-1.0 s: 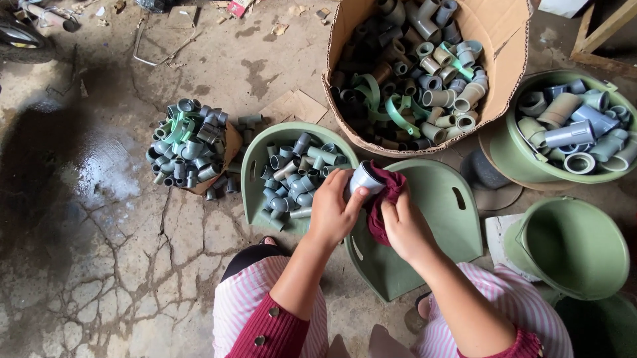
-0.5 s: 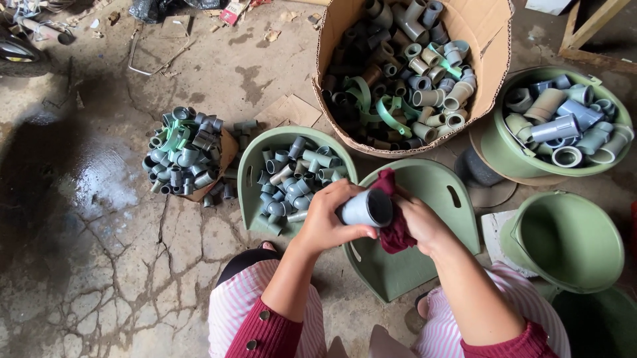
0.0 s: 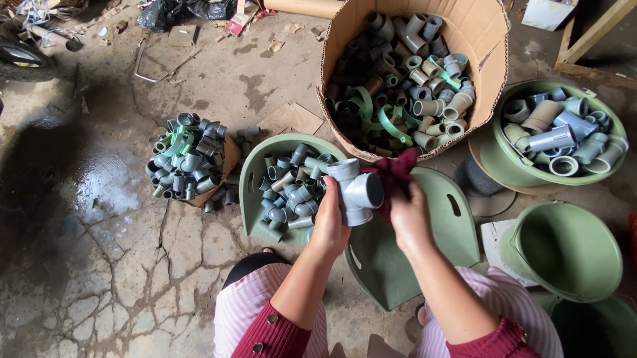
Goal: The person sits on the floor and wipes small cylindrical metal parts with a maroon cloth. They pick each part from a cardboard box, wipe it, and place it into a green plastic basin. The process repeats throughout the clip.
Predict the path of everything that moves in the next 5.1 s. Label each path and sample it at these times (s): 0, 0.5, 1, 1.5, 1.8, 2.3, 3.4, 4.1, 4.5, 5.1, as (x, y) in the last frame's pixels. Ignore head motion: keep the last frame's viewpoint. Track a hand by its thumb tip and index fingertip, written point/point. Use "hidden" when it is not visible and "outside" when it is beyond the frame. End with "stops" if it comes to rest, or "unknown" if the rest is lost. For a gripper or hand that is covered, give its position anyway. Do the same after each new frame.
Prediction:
maroon cloth: (395, 177) (357, 205) (403, 181) (377, 198) (378, 194) (383, 208) (394, 189) (371, 229) (357, 217) (371, 191)
grey T-shaped pipe fitting: (354, 192) (330, 182) (346, 187) (349, 194) (346, 205) (360, 210) (324, 181) (375, 189) (326, 218) (300, 166)
left hand: (330, 177)/(358, 174) (314, 185)/(312, 168) (324, 172)/(336, 167) (333, 185)/(340, 179) (343, 179)/(356, 198) (370, 227)/(358, 195) (295, 168)/(337, 168) (355, 186)/(363, 187) (313, 208)/(311, 222) (311, 174)/(315, 180)
right hand: (391, 176)/(388, 174) (357, 215)/(357, 224) (410, 183)/(408, 182) (361, 223)/(372, 224) (383, 203)/(385, 217) (379, 181)/(374, 189) (396, 202)/(394, 200) (358, 205)/(362, 210) (354, 196)/(356, 204) (365, 170)/(370, 177)

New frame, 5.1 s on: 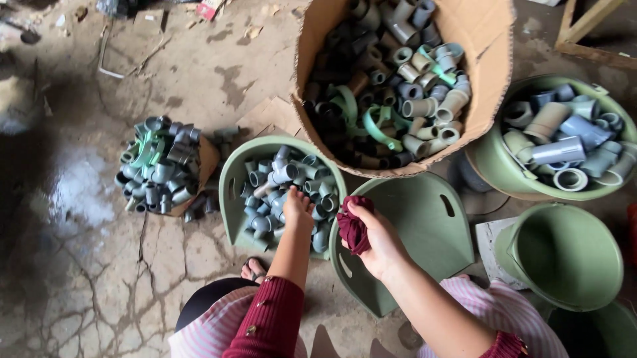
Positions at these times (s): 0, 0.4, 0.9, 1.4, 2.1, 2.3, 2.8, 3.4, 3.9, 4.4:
maroon cloth: (353, 225) (439, 176) (479, 160) (480, 162) (379, 259) (378, 255) (352, 236) (350, 245) (372, 228) (365, 233)
small olive-beige pipe fitting: (427, 132) (427, 132) (427, 128) (426, 122) (346, 235) (344, 232) (326, 211) (327, 218) (357, 226) (338, 228)
left hand: (292, 186)/(298, 190) (404, 140)/(420, 127) (428, 137)/(437, 124) (423, 111)/(431, 109) (346, 242)/(350, 223) (342, 243)/(346, 220) (326, 222)/(321, 197) (320, 220)/(334, 196) (346, 234)/(350, 228) (321, 217)/(335, 226)
right hand: (345, 201)/(352, 206) (451, 146)/(446, 154) (501, 130)/(494, 142) (518, 133)/(489, 140) (361, 287)/(370, 286) (365, 282)/(370, 279) (323, 266)/(334, 249) (361, 227)/(353, 215) (347, 238)/(366, 217) (358, 231)/(360, 218)

